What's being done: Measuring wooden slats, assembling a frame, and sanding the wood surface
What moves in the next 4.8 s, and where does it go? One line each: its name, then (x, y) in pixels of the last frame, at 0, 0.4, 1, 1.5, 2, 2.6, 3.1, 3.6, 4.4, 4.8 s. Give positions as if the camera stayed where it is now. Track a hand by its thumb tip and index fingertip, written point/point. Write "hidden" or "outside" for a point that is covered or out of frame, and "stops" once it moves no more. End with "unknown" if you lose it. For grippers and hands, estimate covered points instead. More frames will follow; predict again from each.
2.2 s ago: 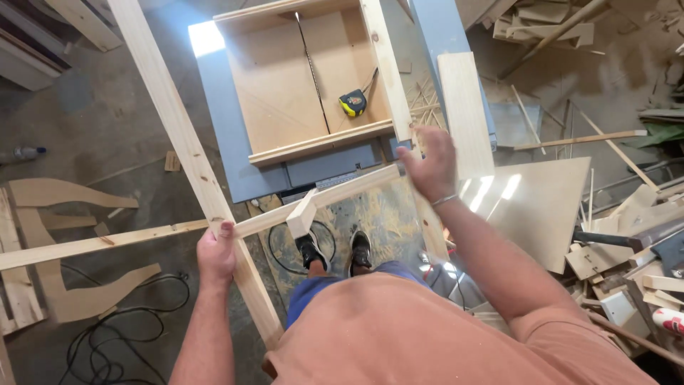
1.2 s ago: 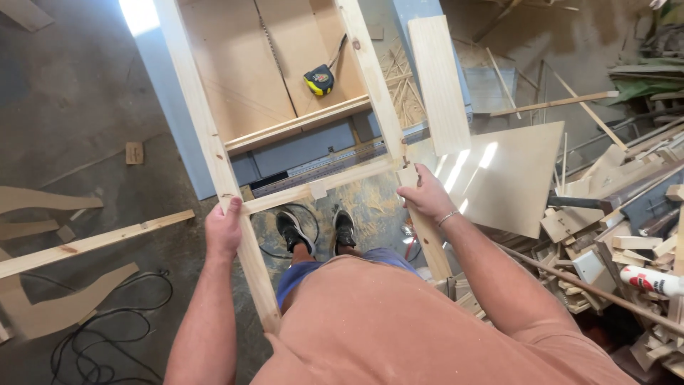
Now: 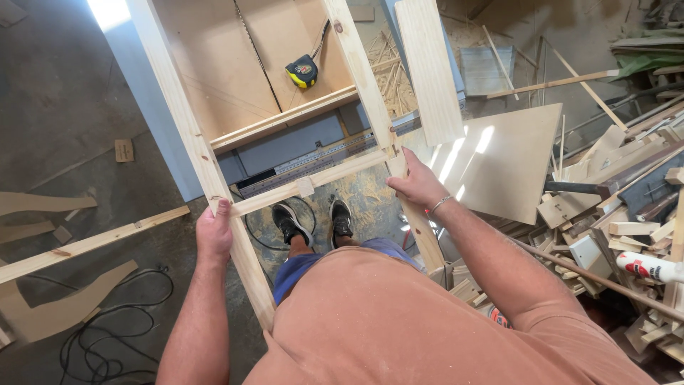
pine wooden frame: (308, 184) (310, 179) (315, 179) (314, 178) (320, 176) (319, 173) (317, 176) (329, 171) (318, 177) (318, 177)
black and yellow tape measure: (301, 72) (301, 72) (301, 72) (301, 72) (301, 72) (301, 72) (301, 72) (307, 71) (206, 78) (332, 266)
left hand: (222, 198)/(230, 208) (226, 198)/(233, 205) (225, 193)/(237, 208) (214, 196)/(238, 202) (235, 199)/(244, 205) (232, 198)/(243, 204) (226, 176)/(209, 178) (317, 87)/(300, 60) (187, 73)/(197, 64) (343, 280)/(339, 254)
right hand: (388, 180)/(399, 149) (365, 162)/(386, 126) (385, 139)/(381, 147) (388, 137)/(383, 142) (391, 132)/(388, 138) (387, 131)/(386, 139) (388, 132)/(386, 140) (390, 128)/(385, 142) (415, 113)/(407, 115) (371, 250)/(343, 215)

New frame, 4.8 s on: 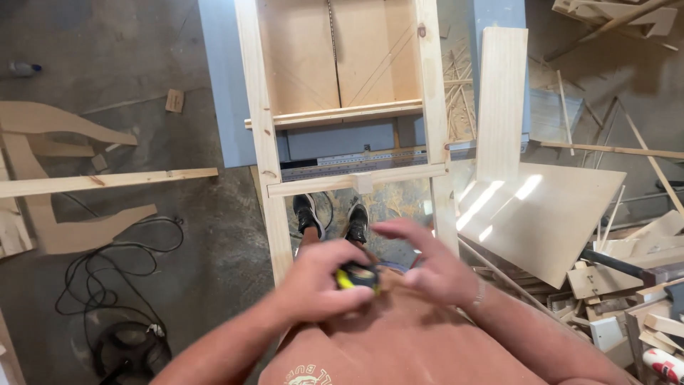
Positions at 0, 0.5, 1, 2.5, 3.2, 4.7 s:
black and yellow tape measure: (357, 278) (373, 281) (560, 191) (496, 168) (496, 169) (495, 176)
left hand: (366, 296)/(366, 268) (363, 286)/(359, 279) (213, 162)/(209, 166) (280, 176)/(283, 176) (280, 177)/(283, 175) (277, 188)/(283, 188)
right hand: (402, 275)/(380, 230) (368, 297)/(348, 245) (536, 194)/(525, 181) (471, 158)/(475, 162) (472, 159)/(475, 161) (472, 166)/(474, 167)

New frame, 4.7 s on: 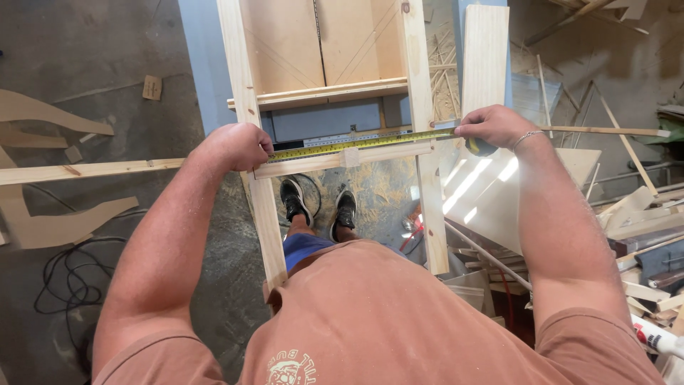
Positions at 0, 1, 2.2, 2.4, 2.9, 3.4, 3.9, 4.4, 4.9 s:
black and yellow tape measure: (480, 143) (480, 144) (472, 146) stops
left hand: (261, 161)/(267, 162) (262, 158)/(266, 161) (250, 159)/(259, 160) (249, 159)/(255, 161) (248, 159)/(255, 162) (247, 157)/(255, 160) (254, 153)/(261, 155) (264, 151)/(268, 154) (263, 152)/(267, 154)

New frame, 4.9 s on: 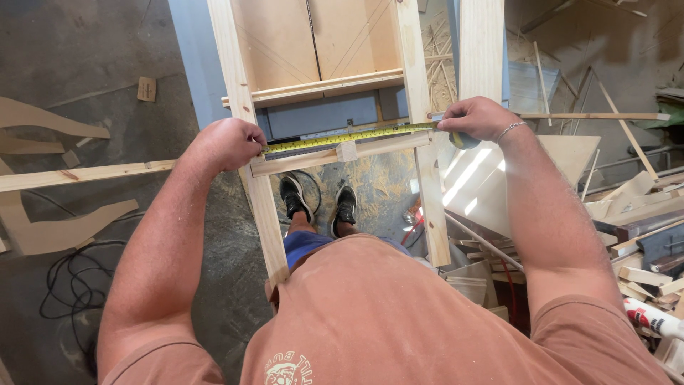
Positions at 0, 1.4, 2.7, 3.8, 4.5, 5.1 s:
black and yellow tape measure: (464, 137) (460, 139) (451, 139) (452, 142) (449, 143) (444, 145)
left hand: (259, 150)/(264, 151) (251, 153)/(257, 154) (245, 155)/(250, 156) (248, 154)/(254, 156) stops
right hand: (441, 128)/(444, 130) (435, 128)/(439, 130) (423, 125)/(436, 130) (411, 124)/(439, 133) (404, 123)/(432, 131) (396, 125)/(430, 137)

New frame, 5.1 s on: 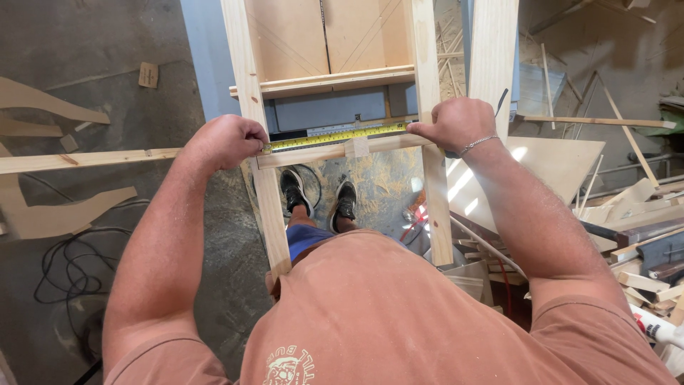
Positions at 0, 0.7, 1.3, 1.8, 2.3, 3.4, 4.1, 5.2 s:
black and yellow tape measure: (453, 144) (450, 146) (451, 146) (450, 140) (455, 151) (400, 228) (457, 155) (451, 150)
left hand: (258, 147)/(264, 147) (259, 146)/(265, 146) (259, 147)/(265, 146) (247, 103)/(254, 104) (322, 168)/(339, 168) (343, 166)/(333, 134) (251, 143)/(254, 155) (257, 144)/(256, 158)
right hand: (406, 122)/(439, 136) (406, 125)/(438, 139) (406, 125)/(438, 139) (413, 114)/(440, 126) (423, 147)/(435, 144) (389, 242)/(374, 205) (434, 132)/(435, 141) (429, 131)/(434, 137)

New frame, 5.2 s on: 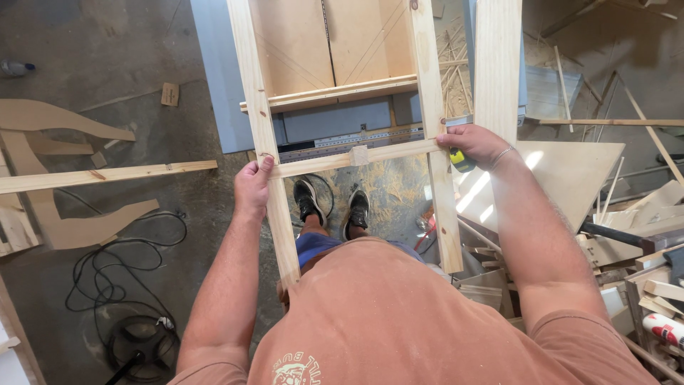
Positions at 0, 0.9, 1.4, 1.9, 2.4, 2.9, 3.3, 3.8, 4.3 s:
left hand: (270, 157)/(269, 170) (271, 162)/(272, 173) (270, 162)/(271, 172) (267, 154)/(274, 166) (273, 156)/(273, 170) (336, 180)/(320, 145) (345, 177)/(342, 158) (348, 179)/(344, 159) (321, 187)/(303, 162)

